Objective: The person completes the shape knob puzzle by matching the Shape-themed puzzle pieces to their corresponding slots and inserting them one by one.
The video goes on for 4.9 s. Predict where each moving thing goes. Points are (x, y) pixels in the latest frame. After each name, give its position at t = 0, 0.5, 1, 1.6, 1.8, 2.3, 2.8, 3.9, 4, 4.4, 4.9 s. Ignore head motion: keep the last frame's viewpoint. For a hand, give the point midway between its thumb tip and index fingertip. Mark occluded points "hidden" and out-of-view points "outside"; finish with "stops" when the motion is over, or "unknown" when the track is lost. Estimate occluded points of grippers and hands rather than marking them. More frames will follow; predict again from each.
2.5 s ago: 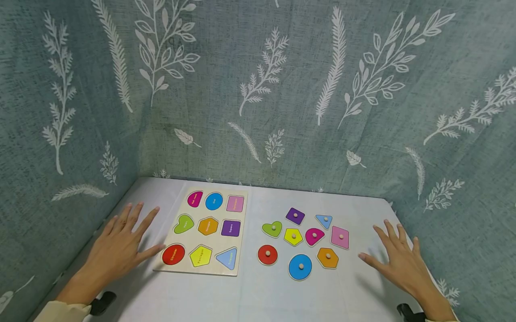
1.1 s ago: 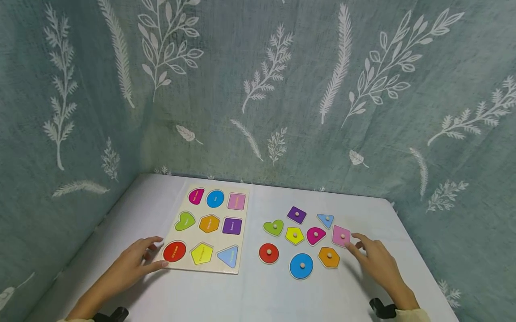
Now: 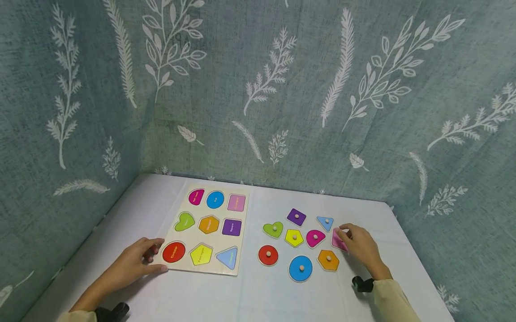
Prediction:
light blue triangle knob piece: (325, 223) (325, 223) (325, 223) (325, 223) (325, 223) (323, 222) (324, 222) (315, 224) (314, 224) (309, 225) (303, 226)
right hand: (330, 230) (324, 230) (321, 227) (316, 226) (316, 226) (320, 222) (319, 222) (311, 222) (310, 222) (305, 222) (300, 225)

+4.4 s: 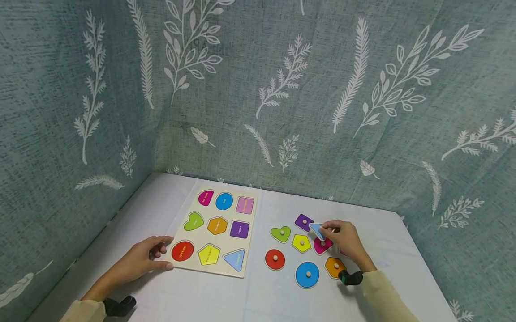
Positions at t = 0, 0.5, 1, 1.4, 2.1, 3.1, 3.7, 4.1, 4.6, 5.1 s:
light blue triangle knob piece: (317, 230) (311, 231) (305, 234) (298, 234) (287, 238) (267, 245) (251, 251) (242, 254) (235, 259) (233, 260)
right hand: (313, 227) (308, 229) (301, 232) (294, 233) (283, 236) (262, 242) (247, 247) (238, 251) (232, 256) (229, 258)

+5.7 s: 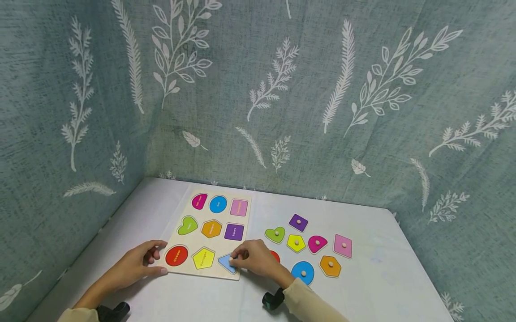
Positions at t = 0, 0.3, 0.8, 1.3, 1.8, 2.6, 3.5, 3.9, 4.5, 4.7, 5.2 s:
yellow pentagon knob piece: (296, 243) (296, 243) (296, 243) (296, 243) (296, 243) (296, 243) (295, 244) (295, 243) (293, 244) (291, 244) (285, 245)
right hand: (224, 260) (230, 257) (247, 248) (265, 246) (280, 246) (292, 243) (289, 242) (289, 242) (287, 242) (285, 243) (279, 244)

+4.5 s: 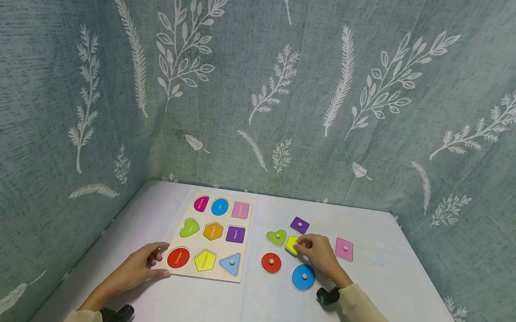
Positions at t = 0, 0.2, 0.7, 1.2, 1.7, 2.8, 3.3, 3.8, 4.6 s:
yellow pentagon knob piece: (293, 245) (291, 245) (286, 246) (273, 244) (265, 244) (243, 249) (234, 253) (224, 258) (207, 260)
right hand: (288, 245) (286, 245) (280, 246) (269, 244) (260, 244) (237, 248) (229, 252) (219, 258) (203, 259)

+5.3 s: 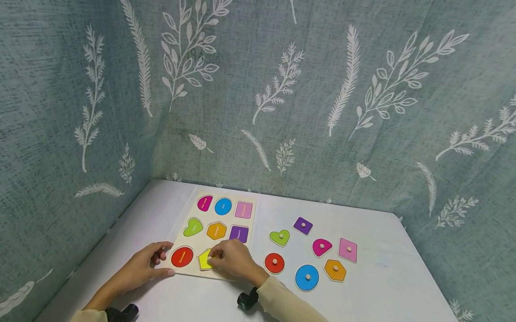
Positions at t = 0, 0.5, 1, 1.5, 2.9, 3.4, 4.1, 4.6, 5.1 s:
red circle knob piece: (275, 263) (275, 263) (275, 263) hidden (275, 264) (276, 264) (275, 264) (270, 261) (260, 258)
right hand: (203, 259) (202, 259) (204, 259) (225, 255) (270, 262) (269, 261) (268, 262) (263, 259) (254, 257)

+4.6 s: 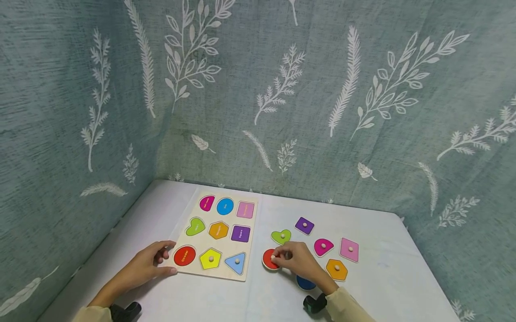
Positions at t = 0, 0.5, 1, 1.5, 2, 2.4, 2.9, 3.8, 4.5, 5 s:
red circle knob piece: (272, 259) (262, 256) (249, 255) (235, 255) (218, 254) (207, 255) (198, 254) (190, 252) (184, 254) (183, 256)
right hand: (265, 258) (256, 256) (244, 254) (230, 254) (213, 253) (202, 254) (192, 254) (186, 251) (180, 253) (179, 256)

